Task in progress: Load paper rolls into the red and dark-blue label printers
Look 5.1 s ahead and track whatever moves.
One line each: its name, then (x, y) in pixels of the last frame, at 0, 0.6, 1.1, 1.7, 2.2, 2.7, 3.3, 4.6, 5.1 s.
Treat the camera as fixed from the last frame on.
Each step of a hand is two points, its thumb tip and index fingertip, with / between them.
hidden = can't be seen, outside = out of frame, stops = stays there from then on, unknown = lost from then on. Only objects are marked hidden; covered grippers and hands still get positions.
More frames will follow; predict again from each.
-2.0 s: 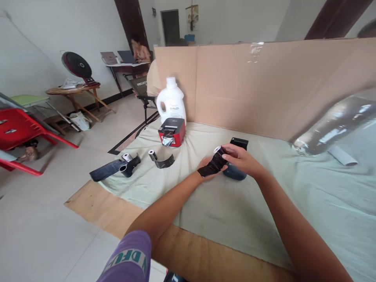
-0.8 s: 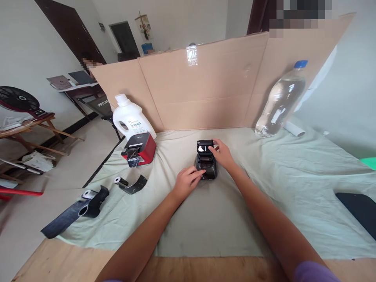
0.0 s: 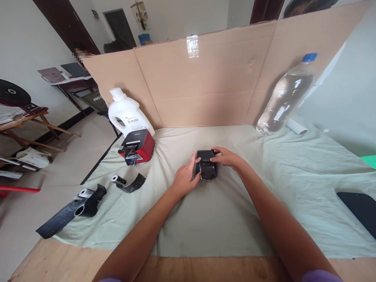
dark-blue label printer: (206, 164) (207, 165) (206, 164) (206, 163) (206, 164) (220, 158) (283, 148) stops
red label printer with black lid: (138, 146) (138, 146) (138, 146) (138, 146) (138, 146) (138, 146) (138, 146) (136, 145) (183, 147)
black paper roll with white core: (125, 183) (125, 183) (119, 186) (111, 190) (105, 202) stops
left hand: (198, 173)/(194, 151) (178, 165)/(179, 153) (106, 195)/(113, 176) (104, 199)/(106, 190) (139, 190)/(136, 179) (213, 150)/(212, 149) (276, 142)/(274, 143) (123, 149)/(128, 148) (168, 156)/(171, 147)
right hand: (210, 160)/(210, 150) (212, 159)/(212, 153) (214, 155)/(213, 152) (214, 156)/(213, 152) (216, 158)/(212, 153) (223, 170)/(226, 147) (287, 158)/(291, 144) (140, 158)/(149, 137) unknown

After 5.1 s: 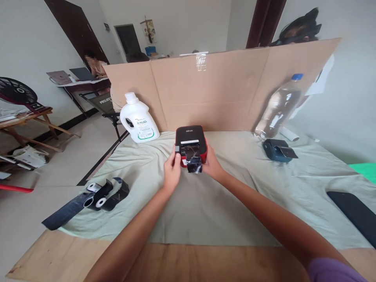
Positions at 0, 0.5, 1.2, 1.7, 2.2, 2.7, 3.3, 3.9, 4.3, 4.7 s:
red label printer with black lid: (191, 146) (213, 169) (213, 169) (214, 168) (214, 169) (213, 166) (209, 166) (218, 168) stops
black paper roll with white core: hidden (217, 188) (217, 188) (217, 188) (217, 188) (219, 179) (210, 166) (204, 167) (225, 162) (225, 154)
left hand: (178, 152)/(179, 145) (199, 176)/(198, 165) (200, 180)/(195, 165) (200, 180)/(198, 173) (200, 179)/(199, 174) (200, 180)/(198, 172) (200, 180)/(198, 171) (139, 137)/(149, 138) (215, 165)/(221, 151) (207, 159)/(205, 143)

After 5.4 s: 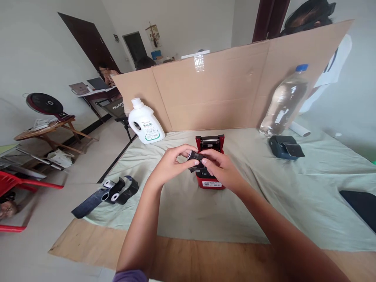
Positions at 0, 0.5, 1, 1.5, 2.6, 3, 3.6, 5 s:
black paper roll with white core: (124, 193) (124, 193) (124, 193) (124, 193) (210, 170) (210, 168) (211, 175) (211, 179)
black paper roll with white core: (196, 159) (142, 163) stops
left hand: (199, 162)/(198, 155) (150, 158)/(147, 157) unknown
right hand: (203, 159)/(198, 155) (172, 226)/(165, 221) (173, 223)/(167, 218) (174, 221)/(167, 216) (214, 163)/(209, 163) (213, 156)/(210, 156) (213, 153)/(214, 157) (224, 155)/(222, 146)

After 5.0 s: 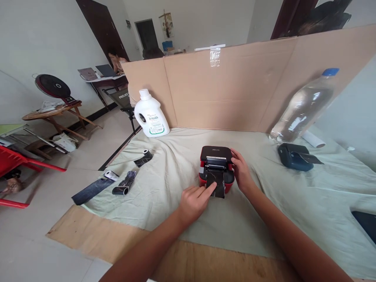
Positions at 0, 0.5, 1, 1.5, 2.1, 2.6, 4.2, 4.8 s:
red label printer with black lid: (216, 168) (217, 168) (217, 169) (217, 168) (216, 169) (217, 169) (150, 143) (151, 143)
black paper roll with white core: (145, 157) (145, 157) (145, 157) (145, 157) (145, 155) (105, 180) (103, 190) (103, 190)
left hand: (205, 190)/(216, 184) (204, 188)/(210, 175) (204, 184)/(204, 164) (204, 184)/(203, 163) (150, 155)/(146, 147) (108, 177)/(106, 167) (134, 137)/(135, 135) (211, 211)/(220, 195)
right hand: (231, 159)/(229, 149) (229, 166)/(229, 151) (229, 166)/(228, 152) (229, 165)/(228, 152) (230, 165)/(229, 152) (229, 166)/(229, 153) (156, 155)/(163, 140) (287, 154)/(306, 148)

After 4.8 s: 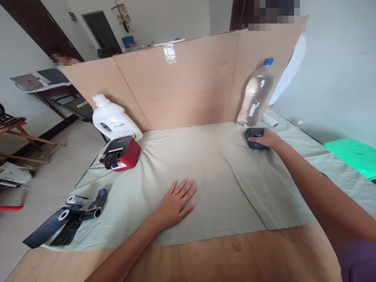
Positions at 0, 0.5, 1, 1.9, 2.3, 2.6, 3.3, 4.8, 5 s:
dark-blue label printer: (255, 139) (200, 157) (197, 162) (196, 163) (196, 162) (196, 163) (196, 162) (196, 157) (196, 157)
black paper roll with white core: hidden hidden hidden (198, 170) (198, 170) (198, 170) (198, 170) (143, 184) (114, 198)
left hand: (192, 207)/(198, 189) (192, 207)/(198, 189) (189, 200)/(193, 188) (188, 161)/(189, 155) (188, 160)/(188, 155) (188, 160)/(187, 156) (188, 160)/(190, 150) (143, 172)/(140, 172) (119, 188)/(119, 184)
right hand: (251, 138)/(265, 130) (195, 162)/(205, 146) (190, 155)/(201, 145) (205, 153)/(201, 149) (205, 153)/(201, 148) (205, 153)/(202, 148) (205, 153)/(203, 148) (205, 153)/(206, 147) (205, 153)/(206, 147)

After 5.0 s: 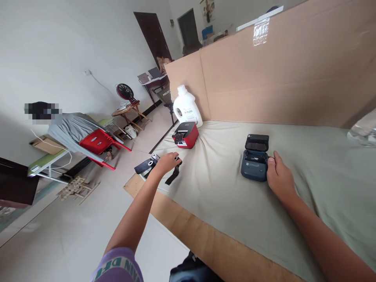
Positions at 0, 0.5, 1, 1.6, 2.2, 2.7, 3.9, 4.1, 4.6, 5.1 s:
black paper roll with white core: (150, 164) (150, 164) (150, 164) (150, 164) (151, 168) (187, 160) (251, 167) (251, 166) (250, 169) (254, 175)
left hand: (180, 160)/(180, 158) (165, 153)/(161, 149) (154, 159)/(156, 154) (156, 156)/(158, 152) (151, 168)/(152, 163) (183, 166)/(181, 156) (255, 175)/(249, 165) (254, 175)/(248, 165) (255, 175)/(253, 172) (253, 188)/(260, 190)
right hand: (271, 159)/(274, 153) (270, 159)/(273, 152) (270, 160)/(272, 153) (270, 160)/(272, 153) (270, 160)/(272, 153) (258, 155)/(251, 155) (259, 156)/(251, 152) (259, 152)/(254, 150) (260, 152)/(265, 146) (261, 151)/(261, 147)

